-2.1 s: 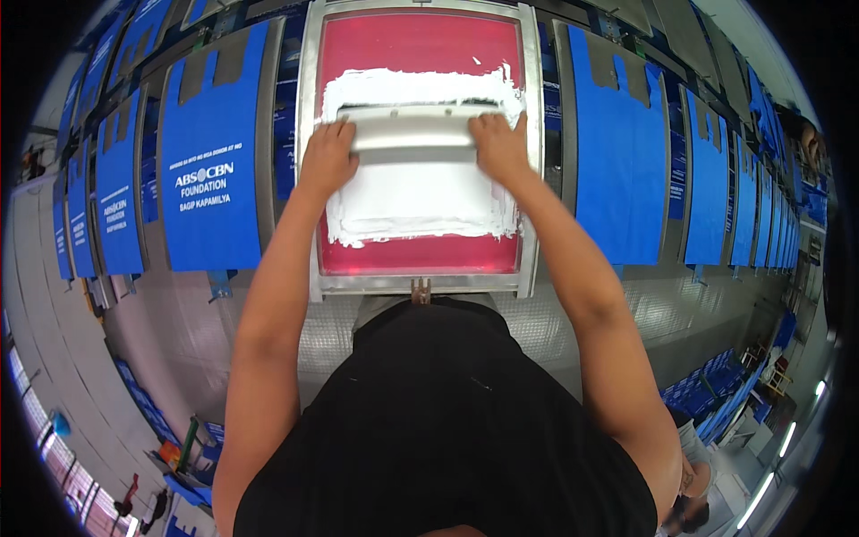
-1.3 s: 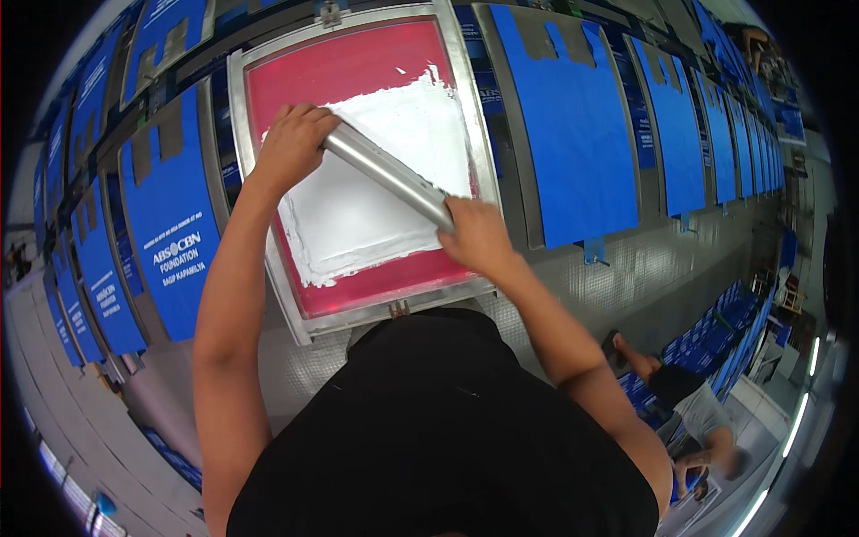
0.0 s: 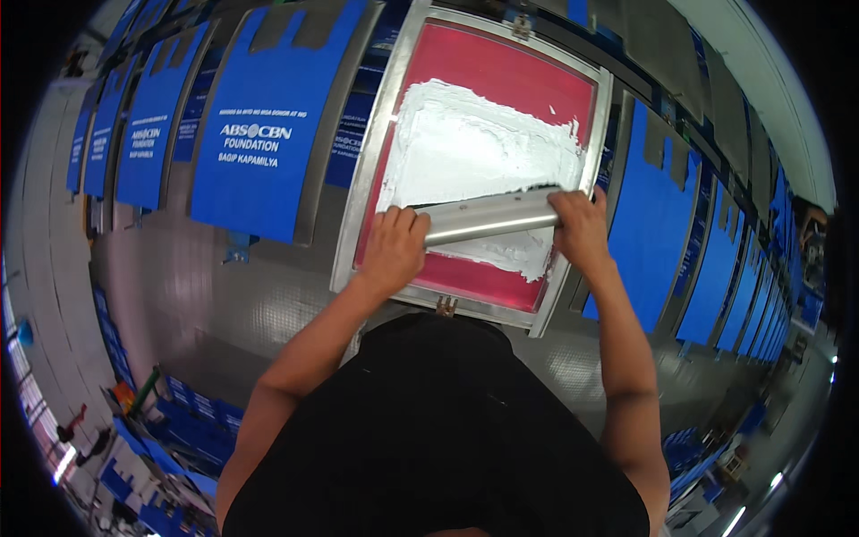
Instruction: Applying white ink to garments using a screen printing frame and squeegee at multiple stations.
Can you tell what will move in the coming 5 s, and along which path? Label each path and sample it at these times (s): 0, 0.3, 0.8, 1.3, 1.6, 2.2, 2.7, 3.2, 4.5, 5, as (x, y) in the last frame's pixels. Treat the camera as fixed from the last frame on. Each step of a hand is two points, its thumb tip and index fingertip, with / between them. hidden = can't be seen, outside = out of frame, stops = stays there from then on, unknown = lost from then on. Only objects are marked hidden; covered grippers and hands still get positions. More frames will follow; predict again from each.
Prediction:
metal squeegee: (490, 217) (449, 185) (426, 171) (500, 140) (479, 213) (457, 276) (497, 127) (486, 153) (492, 142) (489, 136)
left hand: (415, 241)/(426, 222) (422, 261)/(412, 234) (421, 249)/(404, 223) (428, 136)/(438, 120) (413, 209)/(423, 190) (387, 274)/(397, 256) (446, 121)/(438, 104) (425, 140)/(426, 129) (441, 136)/(431, 122) (432, 126)/(432, 111)
right hand: (567, 220)/(554, 200) (513, 124)/(490, 115) (460, 99)/(435, 103) (572, 170)/(564, 153) (541, 243)/(538, 223) (524, 303)/(518, 281) (560, 161)/(552, 142) (547, 185)/(541, 166) (557, 174)/(549, 155) (550, 170)/(543, 151)

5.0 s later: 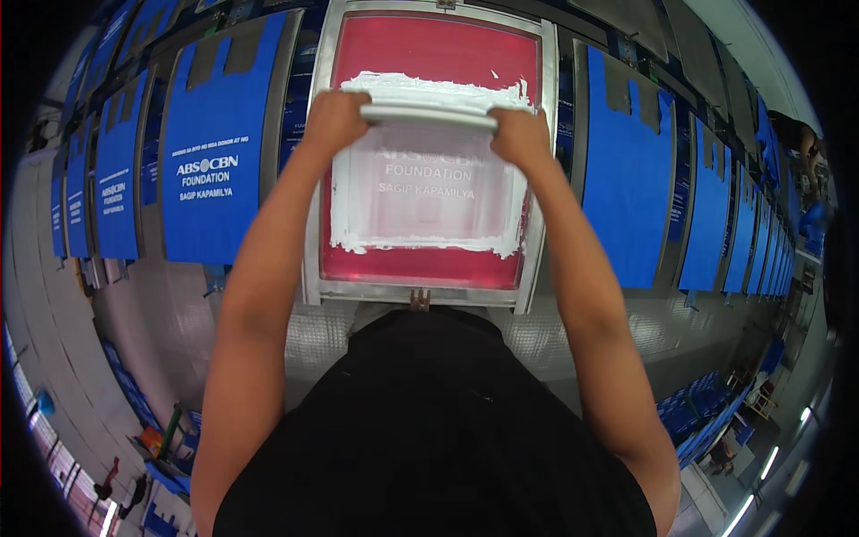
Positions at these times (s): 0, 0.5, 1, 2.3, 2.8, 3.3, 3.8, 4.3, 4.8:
metal squeegee: (428, 118) (428, 75) (419, 80) (410, 230) (435, 230) (422, 172) (422, 265) (426, 129) (431, 111)
left hand: (368, 123)/(365, 108) (413, 310)/(397, 320) (429, 317)/(425, 333) (427, 307)/(427, 315) (363, 229)/(363, 217) (357, 189)/(362, 167) (353, 277)/(358, 255) (368, 139)/(357, 121) (377, 118)/(365, 103)
right hand: (501, 139)/(490, 120) (510, 98)/(499, 77) (493, 92)/(472, 71) (493, 243)/(487, 224) (502, 247)/(495, 231) (489, 190)/(481, 175) (497, 277)/(486, 257) (505, 147)/(493, 132) (506, 129)/(494, 113)

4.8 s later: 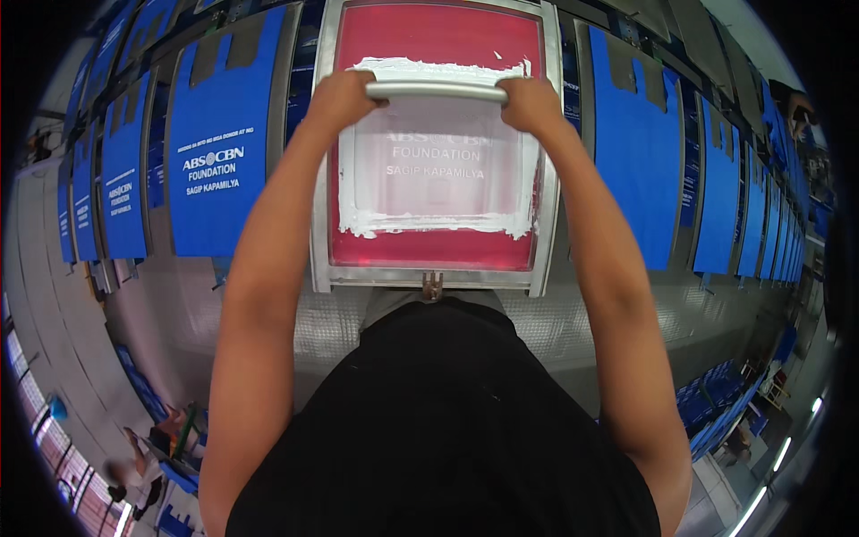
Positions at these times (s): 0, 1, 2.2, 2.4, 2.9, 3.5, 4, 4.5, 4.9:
metal squeegee: (436, 94) (437, 211) (421, 88) (416, 224) (433, 206) (490, 189) (637, 213) (637, 192) (634, 207)
screen printing frame with red mesh: (436, 140) (436, 140) (434, 138) (434, 143) (428, 137) (484, 147) (629, 180) (625, 168) (622, 174)
left hand: (383, 102)/(370, 88) (367, 221)/(375, 202) (443, 298)/(442, 319) (442, 297)/(440, 317) (424, 290)/(413, 301) (326, 226)/(315, 213) (551, 227)/(536, 212) (554, 206)/(534, 195) (560, 219)/(537, 202)
right hand: (511, 108)/(499, 93) (513, 224)/(499, 206) (495, 105)/(475, 82) (485, 243)/(470, 220) (509, 219)/(513, 196) (564, 202)/(563, 185) (682, 233)/(680, 219) (681, 212)/(677, 197) (677, 225)/(675, 210)

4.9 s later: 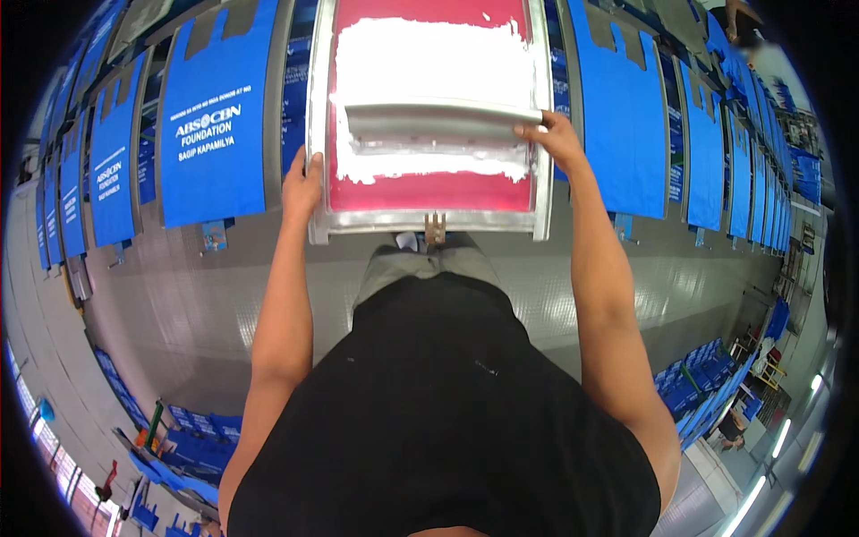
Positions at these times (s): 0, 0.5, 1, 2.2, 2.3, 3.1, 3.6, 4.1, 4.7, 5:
metal squeegee: (442, 125) (448, 96) (442, 163) (439, 59) (437, 54) (439, 158) (434, 40) (419, 26) (421, 161) (424, 161)
left hand: (319, 155)/(303, 146) (370, 99)/(369, 88) (364, 174)/(369, 151) (376, 81)/(369, 67) (382, 61)/(371, 49) (358, 170)/(366, 152) (379, 50)/(367, 36) (436, 248)/(428, 263) (444, 243)/(443, 263) (436, 237)/(428, 257)
right hand: (518, 134)/(520, 120) (531, 113)/(521, 102) (524, 170)/(512, 148) (513, 88)/(498, 70) (511, 67)/(497, 51) (521, 168)/(506, 154) (512, 50)/(497, 35) (503, 32)/(485, 21) (490, 175)/(473, 154) (495, 176)/(487, 149)

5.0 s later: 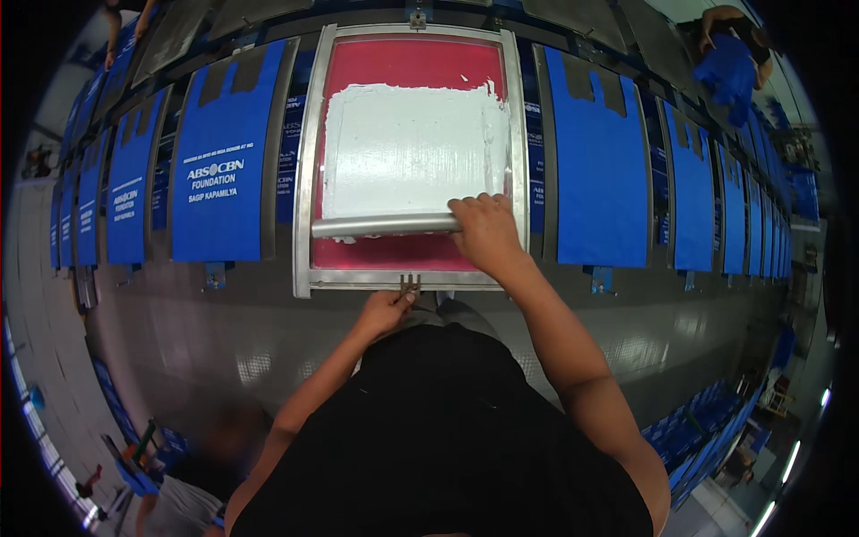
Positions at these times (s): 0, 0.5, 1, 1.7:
metal squeegee: (396, 224) (400, 185) (566, 205) (605, 212)
screen printing frame with red mesh: (413, 156) (407, 156) (548, 165) (604, 189)
left hand: (413, 295)/(407, 312) (285, 210)/(277, 209) (453, 209)/(437, 194) (527, 219)/(509, 211)
right hand: (462, 237)/(454, 212) (469, 185)/(472, 177) (631, 223)/(630, 209) (654, 221)/(651, 209)

